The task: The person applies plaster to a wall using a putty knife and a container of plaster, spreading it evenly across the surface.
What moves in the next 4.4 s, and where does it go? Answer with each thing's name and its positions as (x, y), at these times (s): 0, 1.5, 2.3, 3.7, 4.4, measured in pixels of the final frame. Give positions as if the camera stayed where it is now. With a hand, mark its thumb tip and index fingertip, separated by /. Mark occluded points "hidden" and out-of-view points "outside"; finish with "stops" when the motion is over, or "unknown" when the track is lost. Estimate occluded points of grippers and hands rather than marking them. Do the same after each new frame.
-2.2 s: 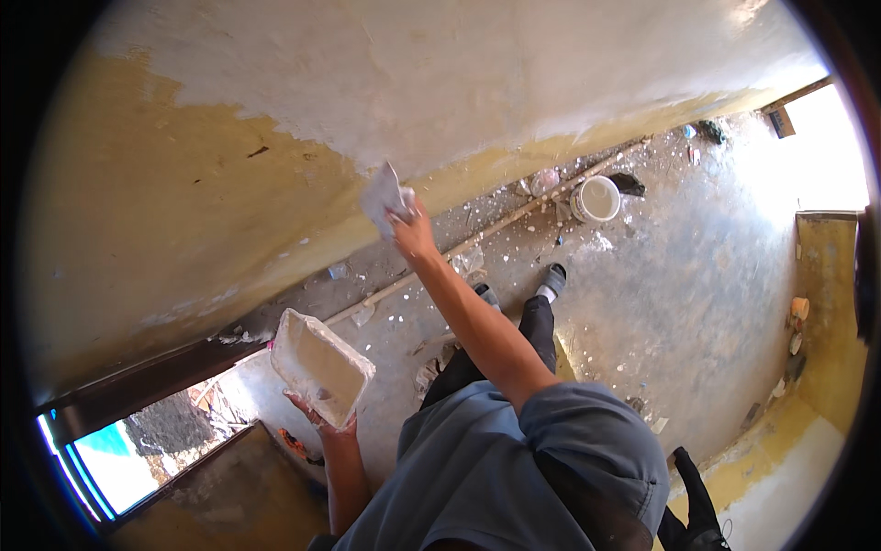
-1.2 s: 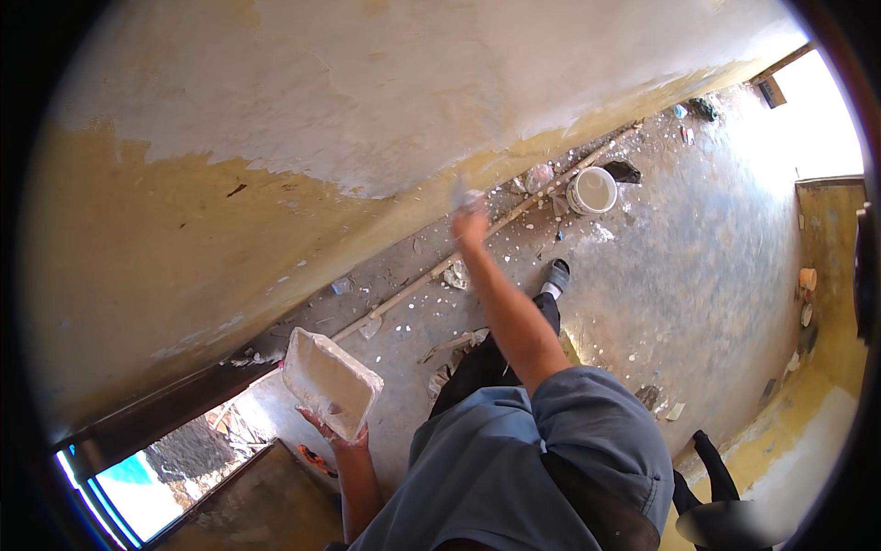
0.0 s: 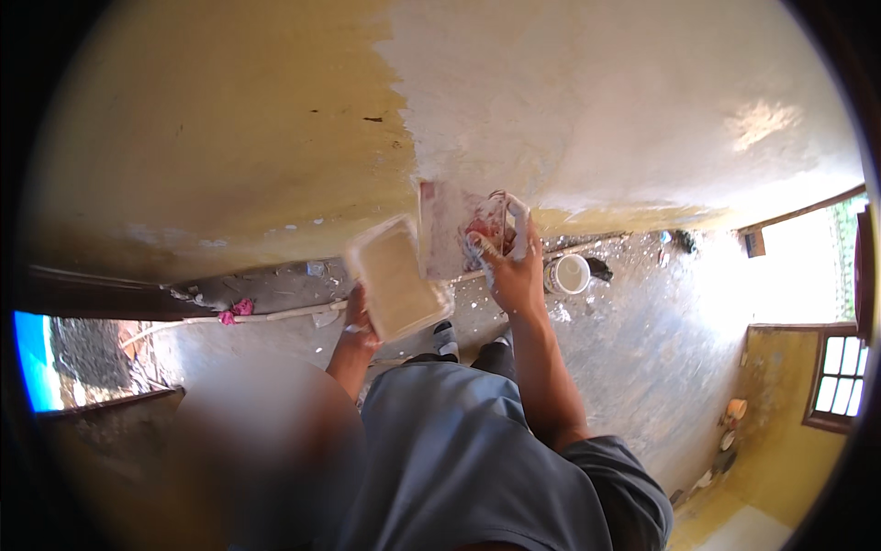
rectangular plastic plaster container: (396, 280) (484, 236) (338, 282) (350, 282) (352, 285)
wide putty knife: (465, 229) (527, 226) (464, 54) (480, 158) (447, 177)
left hand: (358, 280)/(391, 267) (457, 228)/(474, 216) (297, 299)/(321, 278) (306, 298)/(336, 275) (307, 301)/(338, 276)
right hand: (485, 226)/(497, 201) (542, 225)/(554, 205) (499, 39)/(487, 45) (489, 152)/(481, 152) (456, 168)/(447, 165)

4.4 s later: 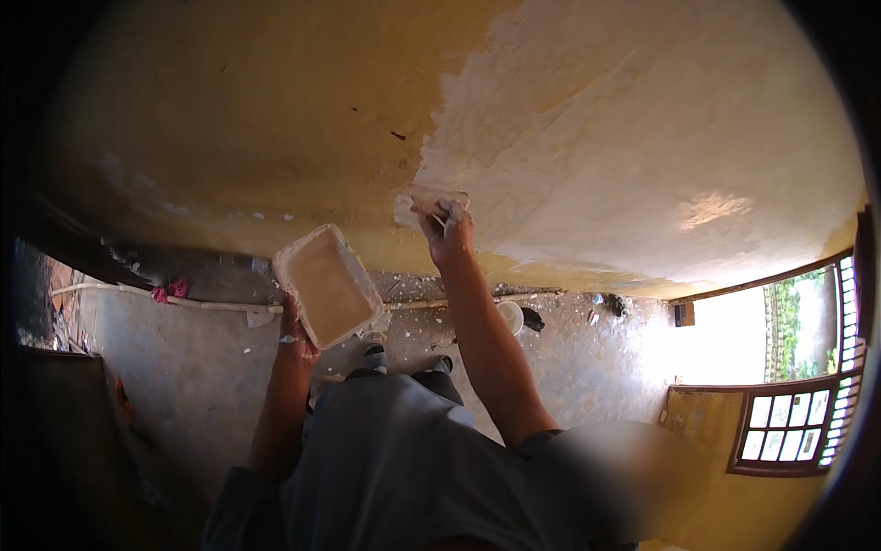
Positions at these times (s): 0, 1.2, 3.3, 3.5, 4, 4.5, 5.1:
rectangular plastic plaster container: (328, 287) (319, 289) (335, 288) (327, 296) (360, 290) (422, 263) (423, 257)
wide putty knife: (435, 207) (544, 124) hidden (496, 125) (489, 226) (452, 247) (445, 248)
left hand: (282, 292)/(313, 275) (273, 293)/(300, 281) (288, 287)/(320, 275) (283, 295)/(312, 283) (320, 289)/(342, 280) (402, 269)/(411, 243) (410, 265)/(410, 243)
right hand: (445, 201)/(438, 197) (557, 114)/(551, 116) (629, 51)/(642, 29) (459, 146)/(483, 126) (486, 242)/(494, 228) (456, 272)/(471, 240) (445, 272)/(450, 239)

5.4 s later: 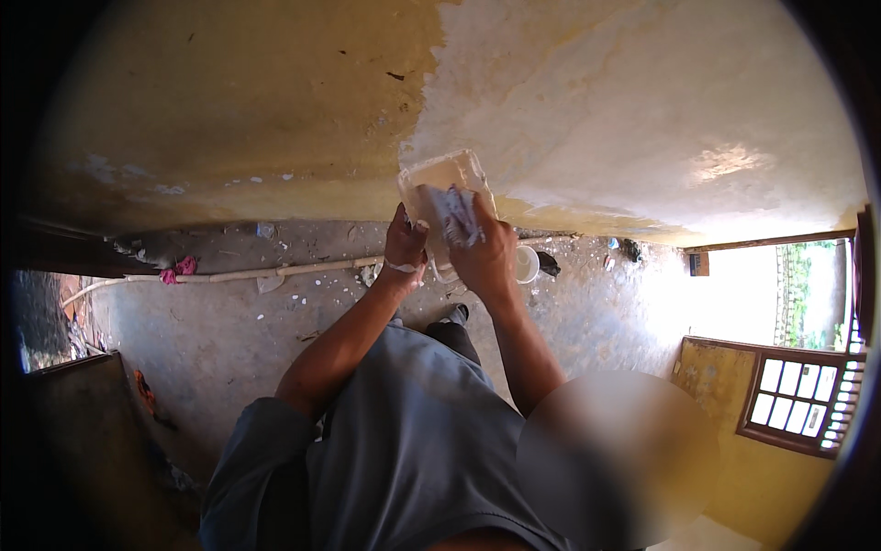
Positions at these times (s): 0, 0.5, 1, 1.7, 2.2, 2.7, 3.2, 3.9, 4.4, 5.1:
rectangular plastic plaster container: (447, 207) (456, 212) (431, 206) (361, 209) (369, 215) (365, 216) (360, 218) (356, 222) (373, 221) (363, 221)
wide putty knife: (450, 212) (455, 206) (495, 201) outside (550, 110) outside hidden hidden (568, 38) outside
left hand: (427, 219)/(426, 195) (443, 219)/(438, 198) (394, 204)/(413, 192) (312, 224)/(335, 201) (321, 223)/(353, 203) (316, 226)/(342, 208) (310, 226)/(339, 207) (309, 235)/(333, 214) (323, 225)/(354, 210) (314, 231)/(344, 209)
right hand: (460, 223)/(472, 193) (458, 223)/(487, 198) (509, 202)/(508, 189) outside (573, 114)/(561, 99) outside unknown

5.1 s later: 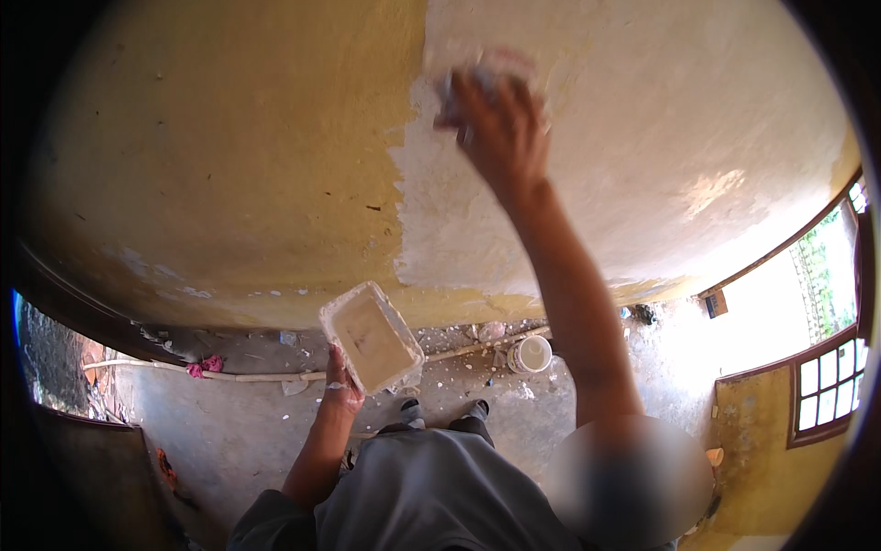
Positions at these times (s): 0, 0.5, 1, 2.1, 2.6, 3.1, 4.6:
rectangular plastic plaster container: (372, 337) (368, 339) (370, 338) hidden (372, 340) hidden (404, 318)
wide putty knife: (485, 80) (472, 244) hidden hidden (500, 240) hidden (386, 333)
right hand: (445, 117)/(456, 77) (469, 245)/(479, 234) outside unknown

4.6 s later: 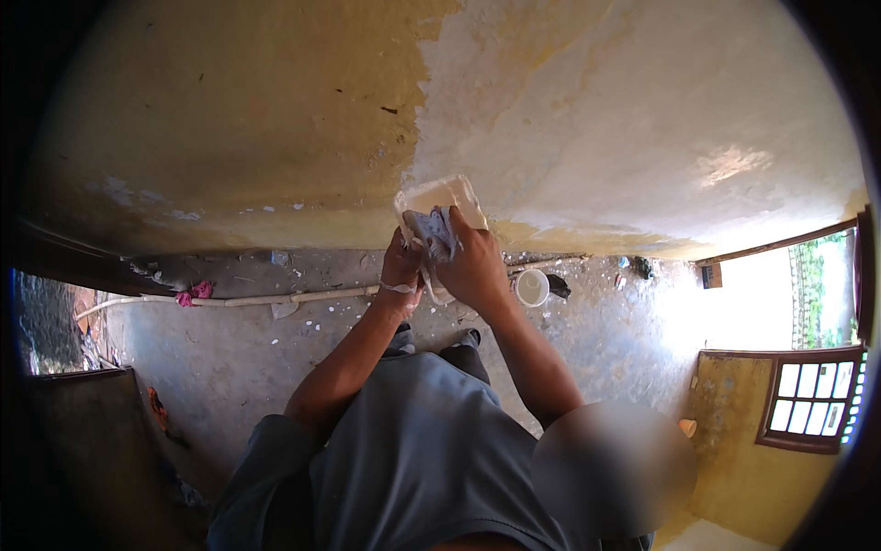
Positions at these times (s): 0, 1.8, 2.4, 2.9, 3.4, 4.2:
rectangular plastic plaster container: (443, 220) (324, 292) (328, 295) (331, 297) (334, 291) hidden
wide putty knife: (431, 231) (446, 198) (456, 209) (460, 228) (475, 190) (505, 234)
left hand: (421, 238)/(425, 219) (284, 305)/(305, 284) unknown
right hand: (441, 245)/(456, 203) (455, 187)/(456, 185) (457, 207)/(459, 202) (466, 220)/(468, 217) (483, 199)/(487, 194) (491, 244)/(500, 241)

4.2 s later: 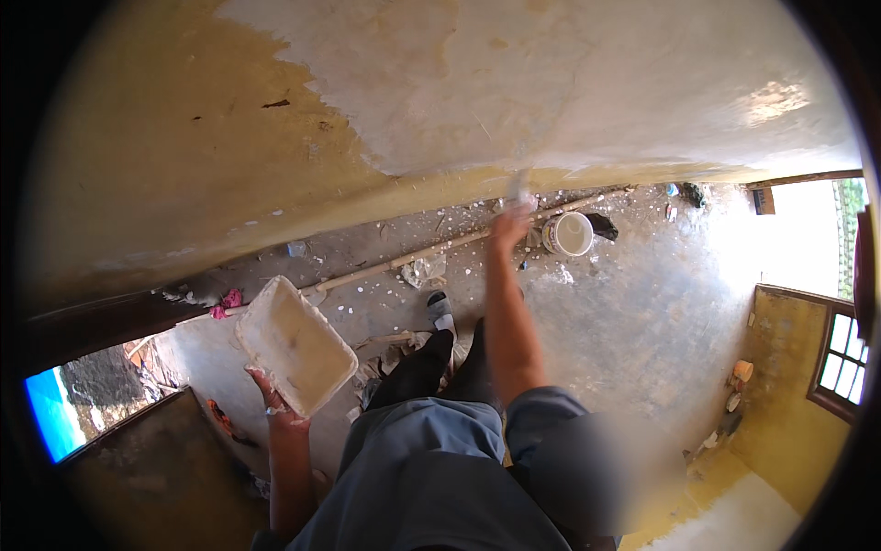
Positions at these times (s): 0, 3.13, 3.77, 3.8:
wide putty knife: (519, 191) (507, 142) (401, 181) (432, 180)
right hand: (503, 208)/(514, 202) (468, 155)/(482, 144) (410, 195)/(416, 190) (437, 191)/(444, 185)

